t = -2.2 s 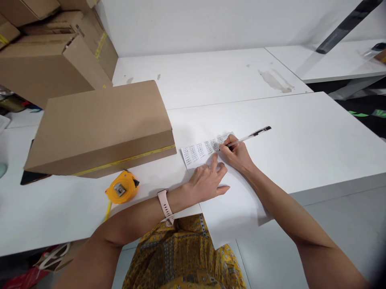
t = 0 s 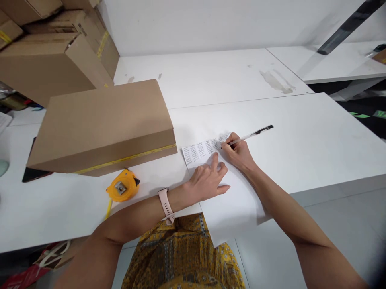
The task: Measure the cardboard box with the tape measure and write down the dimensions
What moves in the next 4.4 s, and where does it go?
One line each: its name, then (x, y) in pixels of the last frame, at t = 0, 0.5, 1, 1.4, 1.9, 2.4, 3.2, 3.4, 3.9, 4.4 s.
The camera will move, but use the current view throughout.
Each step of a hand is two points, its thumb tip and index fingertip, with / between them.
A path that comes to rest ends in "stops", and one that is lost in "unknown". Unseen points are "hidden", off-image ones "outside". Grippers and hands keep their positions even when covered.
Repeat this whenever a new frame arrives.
yellow tape measure: (123, 186) (123, 186) (123, 186) (123, 186) (123, 186) (123, 186) (123, 186) (123, 186) (126, 182) (143, 248)
clear pen with black cap: (249, 136) (249, 135) (250, 135) (249, 135) (250, 135) (249, 135) (249, 142) stops
left hand: (228, 186)/(221, 166) (228, 186)/(221, 166) (228, 186)/(221, 166) (228, 186)/(220, 166) (229, 186)/(221, 166) (228, 186)/(220, 166) (227, 186)/(220, 166) (221, 189)/(216, 173) (137, 188)/(129, 172) (153, 266)/(149, 223)

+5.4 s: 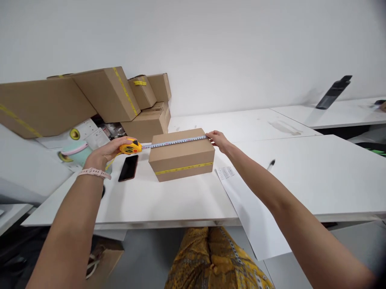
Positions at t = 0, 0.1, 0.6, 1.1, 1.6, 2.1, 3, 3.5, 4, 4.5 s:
cardboard box with yellow tape: (182, 154) (182, 154) (182, 154) (182, 154) (182, 154) (182, 154) (183, 153) (182, 142) stops
yellow tape measure: (131, 147) (134, 147) (139, 147) (139, 147) (198, 183) (199, 188) (140, 167) (180, 187) (190, 199) (192, 198)
left hand: (136, 140)/(138, 141) (139, 141)/(141, 141) (142, 142)/(145, 142) (146, 149)/(149, 142) (196, 174)/(199, 175) (195, 170)/(201, 177) (142, 162)/(142, 158) (188, 187)/(184, 178) (196, 197)/(194, 186) (201, 203)/(194, 190)
right hand: (205, 135)/(210, 137) (202, 135)/(208, 137) (202, 137)/(207, 142) (204, 124)/(208, 130) (181, 125)/(184, 130) (181, 133)/(185, 136) (200, 132)/(204, 134) (195, 120)/(193, 123) (193, 121)/(183, 121) (192, 123)/(183, 122)

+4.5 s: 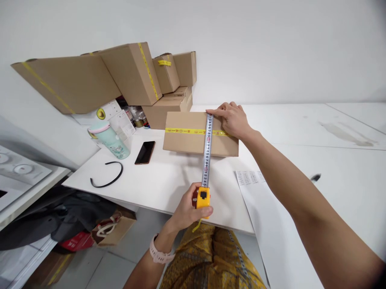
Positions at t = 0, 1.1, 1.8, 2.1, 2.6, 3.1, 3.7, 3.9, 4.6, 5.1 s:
cardboard box with yellow tape: (201, 135) (191, 145) stops
yellow tape measure: (203, 201) (220, 275) (215, 214) (196, 192) (193, 186) stops
clear pen with black cap: (315, 178) (315, 178) (315, 178) (310, 186) (342, 167) (326, 178) (324, 171) (324, 173) (321, 173) (324, 173)
left hand: (214, 209)/(207, 191) outside/(218, 248) (218, 223)/(215, 199) (199, 195)/(199, 183) (277, 217)/(276, 209) (296, 216)/(285, 192) stops
right hand: (217, 114)/(206, 111) (299, 174)/(268, 160) (306, 189)/(307, 199) (306, 174)/(316, 174) (333, 173)/(334, 168) (286, 168)/(287, 175) (287, 174)/(295, 178) stops

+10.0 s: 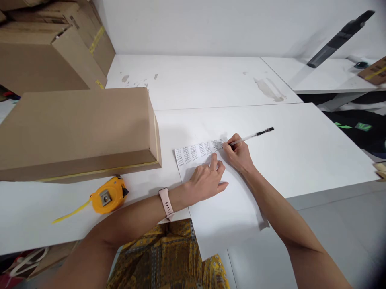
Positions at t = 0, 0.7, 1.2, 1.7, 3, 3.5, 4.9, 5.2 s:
cardboard box with yellow tape: (80, 134) (80, 134) (80, 134) (80, 134) (80, 134) (80, 134) (84, 147) (78, 144)
yellow tape measure: (109, 196) (114, 194) (125, 246) outside outside (113, 218) (0, 216) outside
clear pen with black cap: (250, 137) (231, 160) stops
left hand: (226, 183)/(219, 163) (124, 198)/(118, 185) (125, 279)/(134, 226) outside outside outside/(84, 225) outside outside
right hand: (224, 144)/(229, 147) (263, 139)/(261, 123) (127, 256)/(130, 237) (124, 93)/(161, 116) (135, 114)/(152, 125) (87, 74)/(103, 94) (137, 134)/(139, 119) (106, 90)/(132, 98)

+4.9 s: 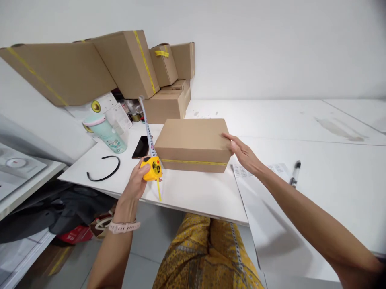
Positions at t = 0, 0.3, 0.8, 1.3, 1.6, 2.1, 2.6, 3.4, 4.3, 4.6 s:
cardboard box with yellow tape: (194, 144) (196, 141) (198, 129) (198, 129) (198, 129) (198, 129) (198, 129) (198, 128) (190, 142) (190, 142)
yellow tape measure: (151, 169) (152, 148) (197, 194) (199, 190) (201, 188) (201, 187) (201, 187) (200, 188) (219, 249) (231, 232)
left hand: (152, 165)/(153, 159) (152, 144)/(153, 139) (204, 197)/(204, 178) (206, 191)/(204, 179) (208, 190)/(206, 176) (208, 190)/(205, 177) (208, 191)/(206, 177) (206, 192)/(204, 177) (205, 270)/(218, 231) (224, 249)/(221, 203)
right hand: (231, 141)/(224, 134) (224, 118)/(227, 123) (222, 106)/(218, 109) (219, 107)/(207, 104) (218, 107)/(205, 106) (217, 107)/(205, 106) (218, 105)/(206, 107) (212, 108)/(207, 104) (307, 166)/(287, 159) (263, 211)/(255, 202)

